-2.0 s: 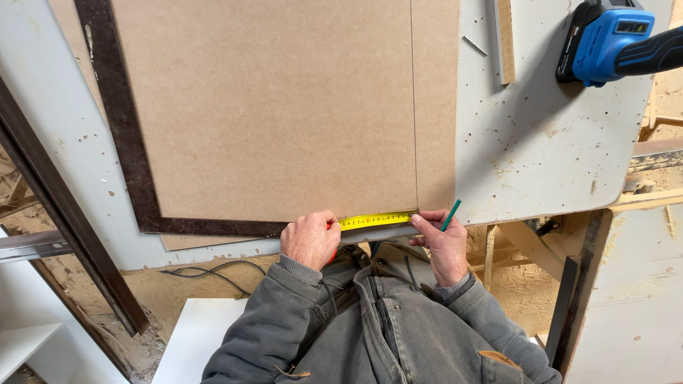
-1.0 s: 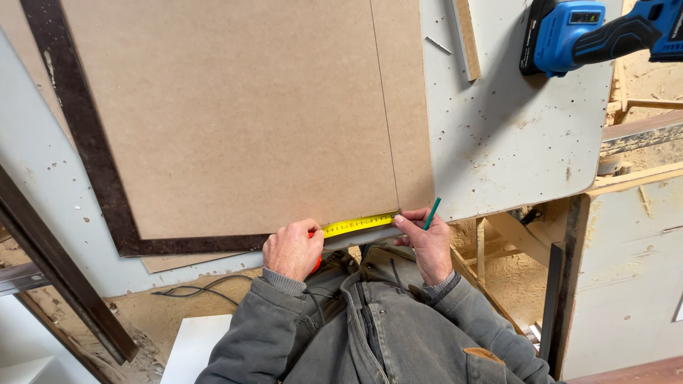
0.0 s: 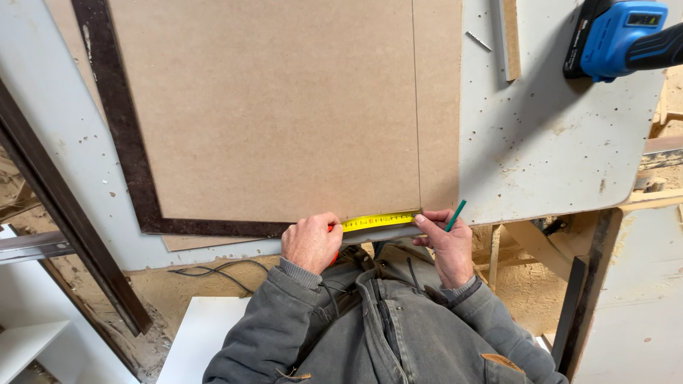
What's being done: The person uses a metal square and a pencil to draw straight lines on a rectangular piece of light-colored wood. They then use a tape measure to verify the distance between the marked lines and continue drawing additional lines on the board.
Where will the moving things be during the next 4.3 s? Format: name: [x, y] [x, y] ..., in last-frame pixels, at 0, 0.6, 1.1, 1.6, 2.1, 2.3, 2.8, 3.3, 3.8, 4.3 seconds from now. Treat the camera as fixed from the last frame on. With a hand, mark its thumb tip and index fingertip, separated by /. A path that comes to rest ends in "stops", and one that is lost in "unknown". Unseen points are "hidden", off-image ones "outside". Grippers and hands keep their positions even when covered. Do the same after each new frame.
red tape measure: [331, 255] [323, 287] [328, 285] [326, 281] [327, 278] [328, 276] [359, 255] [359, 250] [358, 260] [328, 260]
green pencil: [456, 215] [453, 231] hidden hidden hidden hidden [500, 237] [490, 222] [485, 225] [453, 228]
left hand: [336, 224]/[335, 226] [337, 259]/[335, 255] [343, 261]/[342, 255] [343, 257]/[341, 250] [343, 254]/[340, 248] [345, 251]/[342, 246] [375, 231]/[371, 228] [372, 225]/[369, 222] [373, 234]/[370, 231] [342, 234]/[337, 232]
right hand: [422, 218]/[426, 216] [424, 235]/[418, 222] [625, 347]/[577, 337] [516, 268]/[493, 267] unknown

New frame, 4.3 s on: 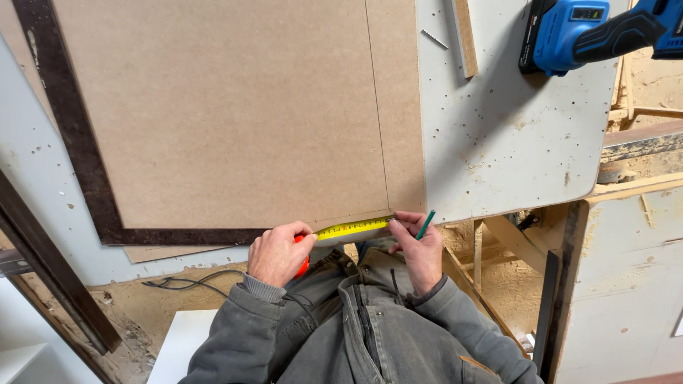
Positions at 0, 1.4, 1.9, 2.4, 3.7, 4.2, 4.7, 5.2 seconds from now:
red tape measure: [301, 262] [305, 250] [306, 248] [314, 274] [389, 273] [368, 277] [469, 214] [481, 206]
green pencil: [425, 225] [421, 216] [424, 216] [443, 226] [417, 249] [382, 276] hidden hidden
dark L-shaped metal square: [96, 190] [96, 190] [96, 190] [96, 190] [96, 190] [96, 190] [96, 190] [116, 183]
left hand: [313, 236]/[309, 234] [308, 227]/[304, 232] [311, 227]/[307, 229] [331, 247]/[328, 245] [381, 244]/[396, 244] [349, 251]/[365, 233] [281, 265]/[281, 252] [121, 232]/[90, 237]
right hand: [396, 223]/[397, 214] [392, 219]/[394, 215] [395, 218]/[397, 215] [415, 229]/[411, 219] [393, 255]/[390, 231] [358, 293]/[357, 250] [450, 217]/[479, 205] [462, 205]/[472, 189]

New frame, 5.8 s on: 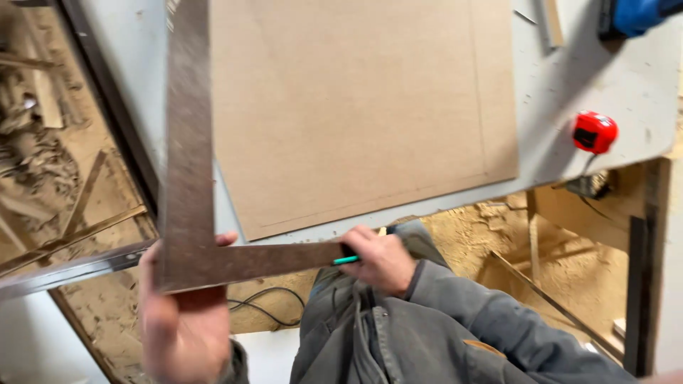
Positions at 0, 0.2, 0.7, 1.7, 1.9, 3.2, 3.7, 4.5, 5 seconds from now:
green pencil: [346, 260] [319, 289] [448, 235] [436, 214] [432, 216] [420, 228] stops
dark L-shaped metal square: [189, 192] [303, 228] [371, 189] [397, 162] [398, 165] [391, 165] stops
left hand: [196, 265]/[201, 233] [347, 277]/[311, 231] [344, 270]/[345, 245] [318, 245]/[313, 222] [324, 248]/[311, 217] [316, 237]/[310, 221] [282, 249]/[258, 225] [257, 250]/[233, 233] [258, 249]/[234, 232]
right hand: [345, 264]/[344, 243] [318, 295]/[303, 268] [430, 234]/[415, 231] [419, 216]/[416, 221] [419, 217]/[428, 224] [416, 223]/[421, 203] stops

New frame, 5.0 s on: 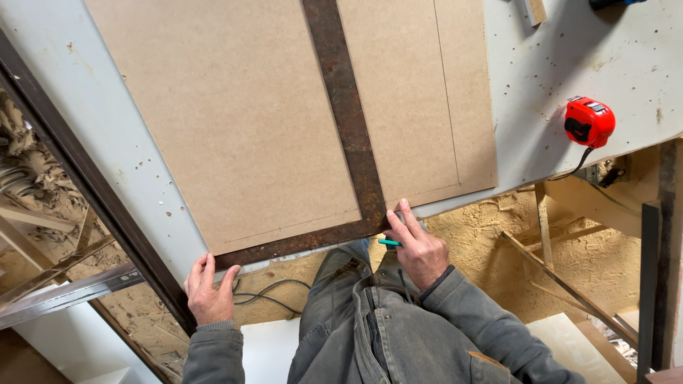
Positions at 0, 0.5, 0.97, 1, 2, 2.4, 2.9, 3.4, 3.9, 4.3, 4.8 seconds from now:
green pencil: [390, 242] [389, 242] [387, 242] [387, 242] [385, 241] [386, 240] [430, 242] [407, 237] [401, 235] [403, 232] [405, 225]
left hand: [237, 268]/[210, 254] [237, 268]/[210, 254] [325, 250]/[316, 229] [329, 247]/[321, 227] [328, 246]/[324, 228] stops
right hand: [388, 234]/[391, 214] [389, 235]/[391, 215] [388, 235]/[387, 215] [388, 236]/[387, 216] [388, 234]/[389, 215] [388, 234]/[390, 214] [412, 225]/[407, 218] [396, 230]/[398, 219] [391, 229]/[391, 219] [391, 225]/[392, 217] [394, 220]/[396, 211]

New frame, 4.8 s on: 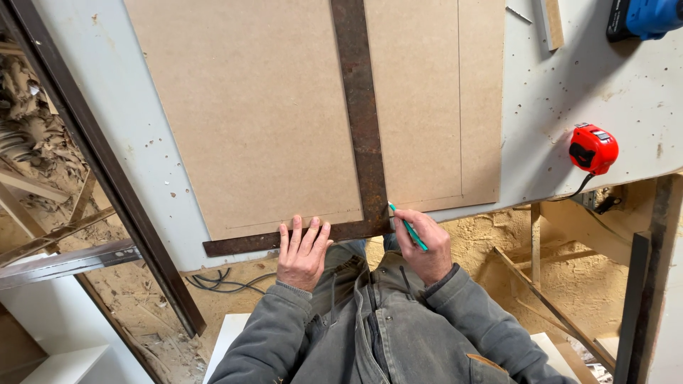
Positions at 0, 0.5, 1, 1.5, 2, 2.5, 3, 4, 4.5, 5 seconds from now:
green pencil: [408, 227] [406, 197] [400, 101] outside outside outside [412, 166] [408, 230] [370, 280] [375, 257]
dark L-shaped metal square: [369, 174] [370, 168] [375, 163] [376, 160] [375, 162] [375, 159] [375, 170] [367, 180] [332, 209] [1, 116]
left hand: [329, 243]/[328, 224] [330, 240]/[327, 220] [329, 241]/[329, 220] [328, 246]/[332, 224] [327, 248]/[332, 228] [327, 244]/[332, 223] [333, 241]/[331, 219] [329, 247]/[325, 227] [292, 259]/[279, 244] [83, 240]/[113, 268]
right hand: [397, 221]/[400, 212] [395, 190]/[398, 182] [387, 92]/[390, 87] outside outside outside [398, 162]/[399, 157] [382, 231]/[390, 236] [346, 285]/[366, 287] [362, 271]/[373, 255]

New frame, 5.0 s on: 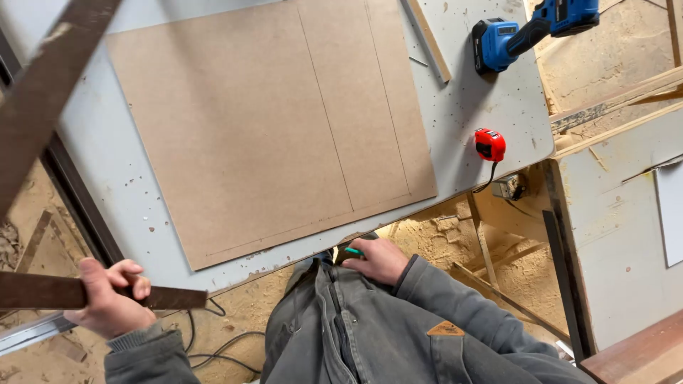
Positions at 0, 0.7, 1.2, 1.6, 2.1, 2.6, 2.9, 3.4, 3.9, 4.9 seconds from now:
green pencil: [353, 252] [380, 232] [372, 227] [383, 228] [453, 187] [467, 167] [438, 176] [313, 268] [420, 209] [423, 199]
dark L-shaped metal square: [16, 149] [60, 220] [67, 197] [74, 182] [79, 195] [79, 195] [77, 203] [116, 214] [256, 216] [256, 218]
light brown rectangular wooden board: [283, 123] [283, 123] [283, 123] [283, 123] [297, 117] [303, 120] [283, 120] stops
left hand: [83, 256]/[109, 287] [120, 258]/[146, 267] [133, 247]/[150, 251] [166, 257]/[157, 266] [241, 217]/[185, 213] [276, 254]/[238, 225] [216, 253]/[174, 258] [207, 247]/[214, 248] [290, 256]/[301, 264] [300, 265]/[261, 240]
right hand: [345, 265]/[351, 252] [367, 242]/[374, 238] [362, 233]/[368, 235] [373, 230]/[382, 233] [426, 194]/[454, 171] [441, 174]/[461, 153] [418, 174]/[431, 160] [317, 267]/[295, 239] [426, 210]/[408, 194] [414, 207]/[409, 180]

